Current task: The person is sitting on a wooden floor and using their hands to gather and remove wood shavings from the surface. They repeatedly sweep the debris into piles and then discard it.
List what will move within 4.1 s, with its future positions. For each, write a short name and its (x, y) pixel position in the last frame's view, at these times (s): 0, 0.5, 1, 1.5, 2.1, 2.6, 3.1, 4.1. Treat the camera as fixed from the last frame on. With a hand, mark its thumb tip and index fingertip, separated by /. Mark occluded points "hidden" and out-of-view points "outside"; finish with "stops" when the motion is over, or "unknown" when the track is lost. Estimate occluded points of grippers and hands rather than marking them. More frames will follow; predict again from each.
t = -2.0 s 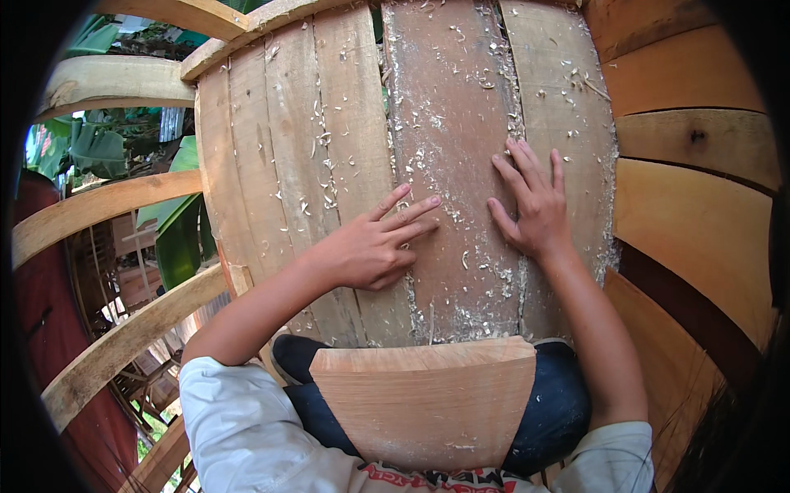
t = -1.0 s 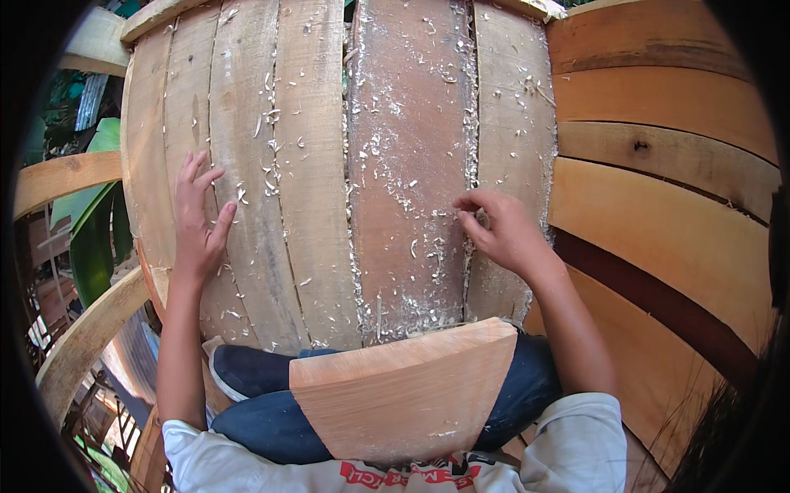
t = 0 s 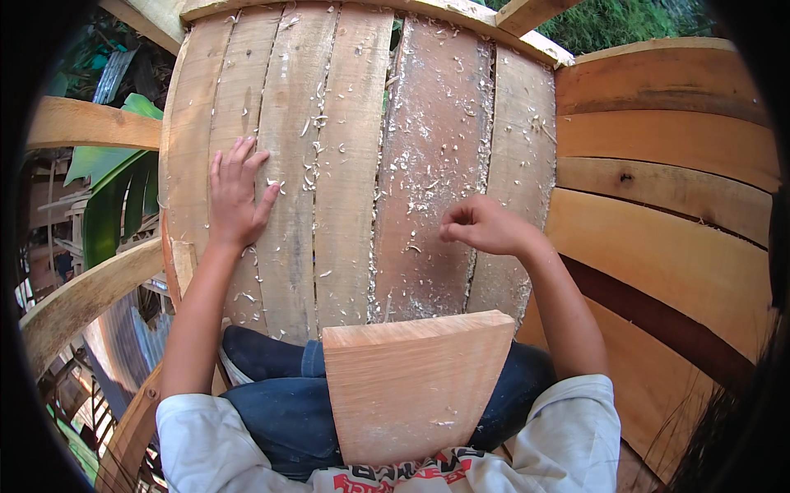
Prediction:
pale wood shavings: (427, 191) (423, 162) (426, 136) (418, 119) (420, 111) (425, 84) (429, 73) (416, 73)
right hand: (440, 229)/(441, 233) (420, 205)/(425, 218) (429, 177)/(445, 202) (426, 80)/(436, 113) (434, 68)/(441, 112) (420, 19)/(425, 59) (429, 14)/(424, 37) (414, 13)/(405, 32)

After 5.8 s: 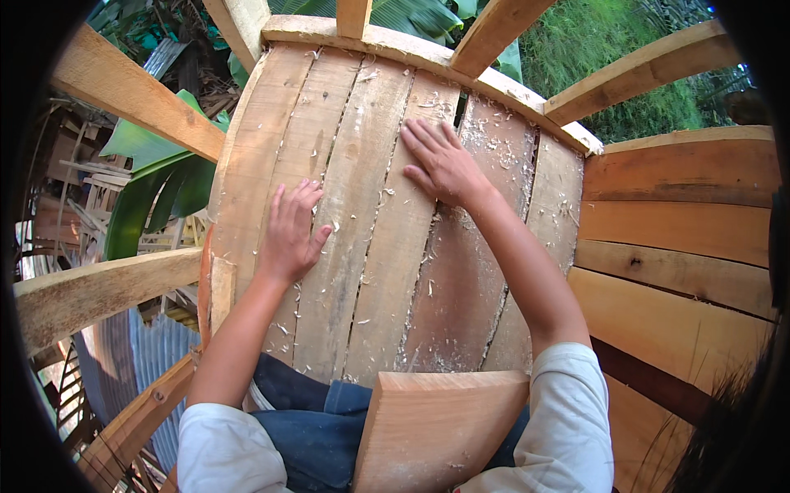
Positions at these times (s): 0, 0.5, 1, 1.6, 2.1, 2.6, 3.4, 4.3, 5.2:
pale wood shavings: (489, 142) (495, 147) (485, 151) (485, 152) (480, 156) (474, 149) (464, 150) (460, 164) (462, 174)
right hand: (411, 158)/(414, 119) (409, 133)/(411, 99) (446, 117)/(463, 85) (482, 128)/(508, 109) (451, 124)/(477, 97) (471, 111)/(490, 94) (476, 109)/(485, 104) (458, 126)/(469, 116) (466, 102)/(486, 90)

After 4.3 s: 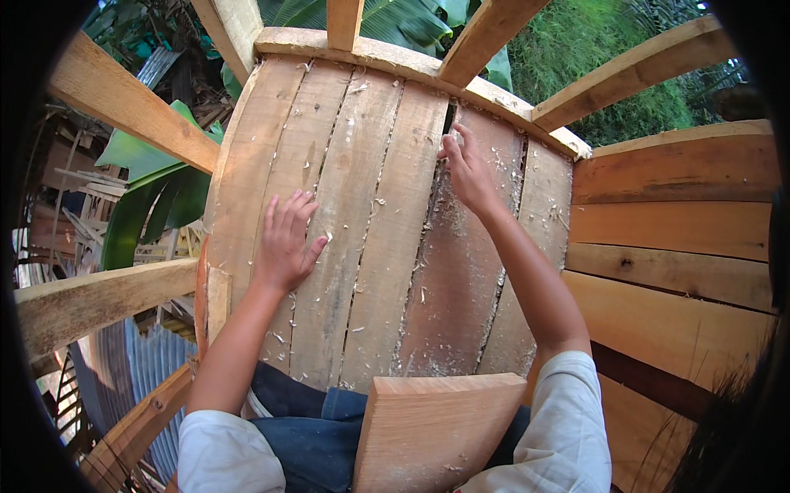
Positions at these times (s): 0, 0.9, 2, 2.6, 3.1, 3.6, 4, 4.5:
pale wood shavings: (449, 173) (452, 183) (451, 195) (434, 216) (436, 206) (441, 215) (438, 218) (446, 209)
right hand: (447, 136)/(458, 125) (454, 112)/(475, 99) (448, 220)/(466, 192) (424, 236)/(451, 195) (414, 249)/(428, 201) (440, 219)/(464, 178) (422, 242)/(445, 192) (465, 145)/(486, 121)

